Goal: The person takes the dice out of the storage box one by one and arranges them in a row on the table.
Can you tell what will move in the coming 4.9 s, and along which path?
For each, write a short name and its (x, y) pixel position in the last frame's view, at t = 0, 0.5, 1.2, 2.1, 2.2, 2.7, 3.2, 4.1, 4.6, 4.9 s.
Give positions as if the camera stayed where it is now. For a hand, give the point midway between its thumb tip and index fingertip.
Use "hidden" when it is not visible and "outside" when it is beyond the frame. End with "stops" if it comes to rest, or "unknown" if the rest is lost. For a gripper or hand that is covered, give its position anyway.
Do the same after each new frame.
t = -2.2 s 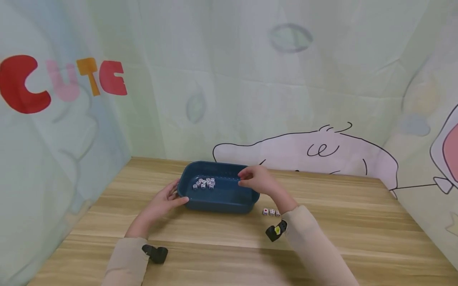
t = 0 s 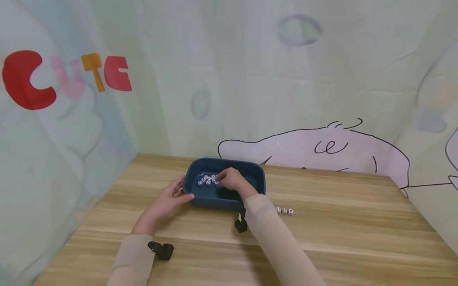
small white die: (217, 183) (217, 183) (219, 183) (250, 176) (254, 178) (278, 188) (294, 201) (297, 211) stops
right hand: (209, 182) (209, 184) (212, 185) (242, 177) (246, 179) (269, 189) (285, 202) (288, 212) (287, 212) (287, 198)

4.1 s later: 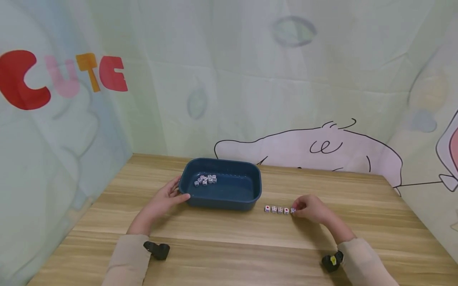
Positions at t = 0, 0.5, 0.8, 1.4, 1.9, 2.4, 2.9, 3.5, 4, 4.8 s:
right hand: (284, 212) (283, 211) (282, 197) (262, 176) (242, 171) (229, 168) (216, 169) (209, 172) (207, 175) (207, 180)

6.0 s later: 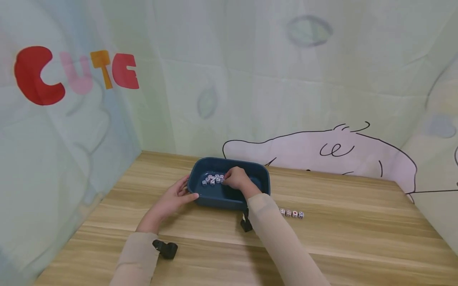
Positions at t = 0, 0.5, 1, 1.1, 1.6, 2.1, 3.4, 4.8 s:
small white die: (223, 180) (222, 181) (234, 175) (238, 174) (259, 177) (290, 184) (310, 212) (307, 215)
right hand: (216, 181) (216, 182) (227, 176) (230, 176) (251, 179) (280, 185) (300, 213) (299, 213)

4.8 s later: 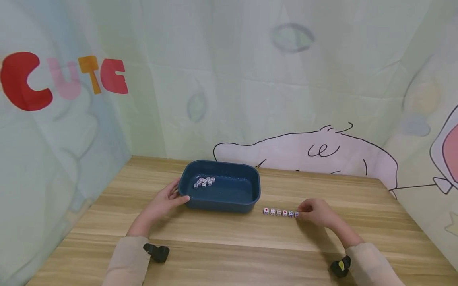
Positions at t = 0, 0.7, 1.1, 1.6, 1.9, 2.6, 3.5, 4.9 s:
right hand: (289, 212) (269, 183) (248, 178) (226, 174) (218, 172) (208, 174) (197, 182) (196, 186)

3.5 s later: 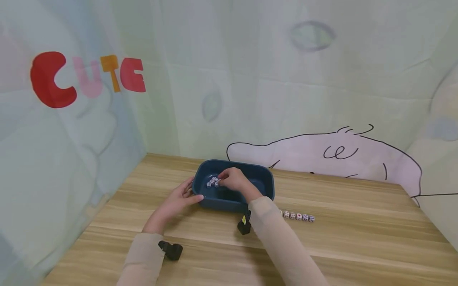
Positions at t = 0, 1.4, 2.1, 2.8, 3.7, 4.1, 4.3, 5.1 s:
small white die: (216, 184) (216, 185) (221, 182) (253, 172) (298, 186) (314, 200) (318, 206) (319, 218)
right hand: (210, 180) (209, 185) (214, 183) (244, 173) (288, 187) (303, 201) (307, 206) (308, 218)

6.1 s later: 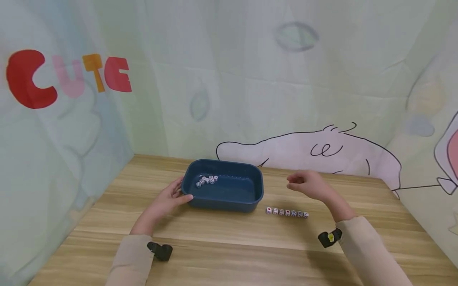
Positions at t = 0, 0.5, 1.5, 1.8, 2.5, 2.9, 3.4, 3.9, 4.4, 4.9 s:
small white die: (215, 178) (215, 178) (215, 178) (215, 178) (215, 178) (216, 177) (216, 177) (216, 178) (218, 173) (234, 172)
right hand: (278, 183) (245, 173) (214, 170) (209, 172) (208, 175) (208, 176) (208, 178) (209, 179) (211, 174) (225, 173)

